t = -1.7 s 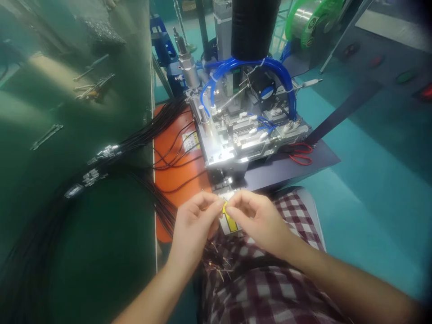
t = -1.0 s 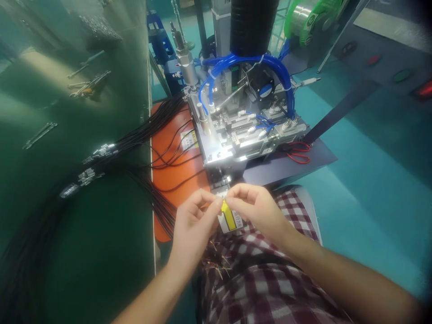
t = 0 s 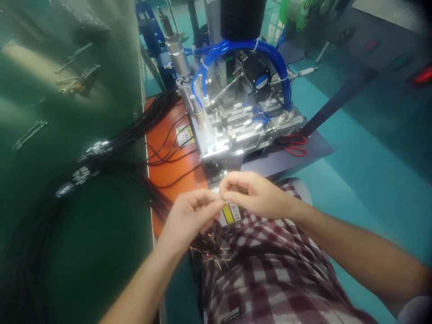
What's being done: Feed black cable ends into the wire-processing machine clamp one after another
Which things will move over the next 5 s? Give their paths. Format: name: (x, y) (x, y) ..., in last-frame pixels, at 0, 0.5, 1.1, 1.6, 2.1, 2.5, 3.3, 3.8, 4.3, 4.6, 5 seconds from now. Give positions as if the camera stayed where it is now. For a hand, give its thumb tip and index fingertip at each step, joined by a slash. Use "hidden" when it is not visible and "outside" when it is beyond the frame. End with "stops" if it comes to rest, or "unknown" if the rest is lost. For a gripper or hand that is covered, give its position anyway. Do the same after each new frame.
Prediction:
black cable with stripped wire ends: (222, 200) (219, 192) (217, 193) (216, 194) (219, 195) (217, 191) (220, 186) (219, 177) stops
left hand: (226, 203)/(222, 207) (220, 191)/(216, 200) (219, 193)/(215, 201) (214, 192)/(214, 200) (221, 195)/(217, 202) (216, 190)/(213, 199) (222, 190)/(218, 184) (214, 182)/(214, 181) (209, 178)/(215, 176) stops
right hand: (224, 197)/(225, 202) (222, 192)/(225, 198) (220, 192)/(222, 196) (218, 193)/(221, 200) (223, 192)/(229, 200) (219, 188)/(225, 196) (229, 175)/(234, 182) (228, 176)/(229, 178) (229, 170)/(231, 174) stops

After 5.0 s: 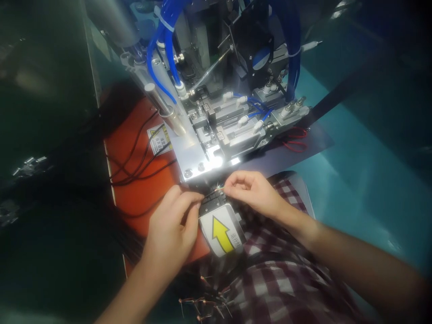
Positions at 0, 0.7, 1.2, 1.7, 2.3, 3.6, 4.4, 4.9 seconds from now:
right hand: (222, 192)/(228, 195) (223, 191)/(226, 194) (225, 187)/(225, 191) (222, 184)/(224, 190) (233, 193)/(223, 187) (226, 187)/(226, 193) (229, 190)/(224, 191) (232, 196)/(220, 186)

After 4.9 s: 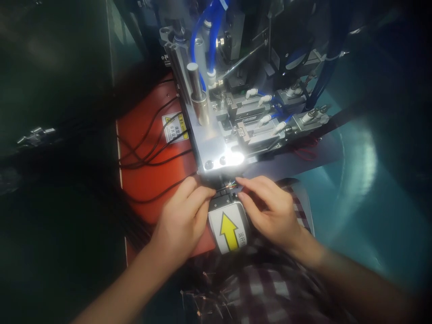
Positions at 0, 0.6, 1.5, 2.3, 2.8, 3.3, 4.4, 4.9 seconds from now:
right hand: (246, 194)/(235, 182) (245, 196)/(235, 183) (242, 189)/(239, 186) (238, 183)/(238, 189) (236, 182)/(238, 191) (243, 186)/(241, 188) (247, 186)/(239, 181) (246, 201)/(236, 187)

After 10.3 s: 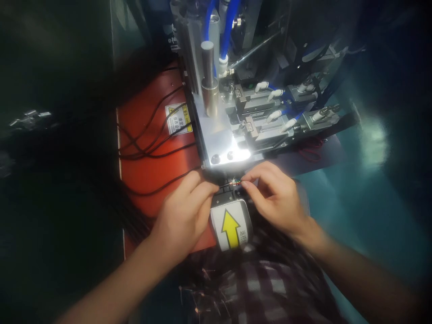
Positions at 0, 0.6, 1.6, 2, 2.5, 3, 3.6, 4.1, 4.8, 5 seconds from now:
right hand: (249, 183)/(245, 185) (243, 181)/(243, 186) (239, 179)/(240, 187) (241, 180)/(240, 185) (240, 177)/(240, 185) (240, 178)/(236, 177) (242, 176)/(243, 187) (243, 176)/(240, 185) (240, 177)/(239, 184) (239, 177)/(239, 187)

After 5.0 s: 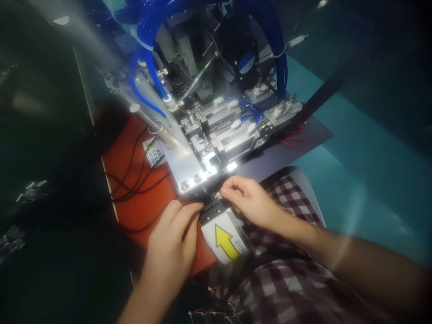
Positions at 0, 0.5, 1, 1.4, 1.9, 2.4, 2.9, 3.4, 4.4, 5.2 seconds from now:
black cable with stripped wire ends: (207, 203) (207, 205) (206, 204) (204, 206) (205, 206) (205, 206) (204, 206) (203, 207) (197, 211) (196, 212)
left hand: (195, 216)/(203, 209) (192, 215)/(202, 209) (188, 218)/(198, 211) (184, 221)/(194, 211) (186, 220)/(196, 213) (187, 219)/(196, 213) (185, 219)/(197, 212) (184, 220)/(195, 212) (174, 230)/(188, 219) (170, 233)/(184, 219)
right hand: (221, 191)/(224, 199) (223, 189)/(226, 198) (226, 183)/(227, 195) (223, 190)/(225, 198) (224, 197)/(225, 200) (225, 196)/(230, 201) (221, 191)/(227, 198) stops

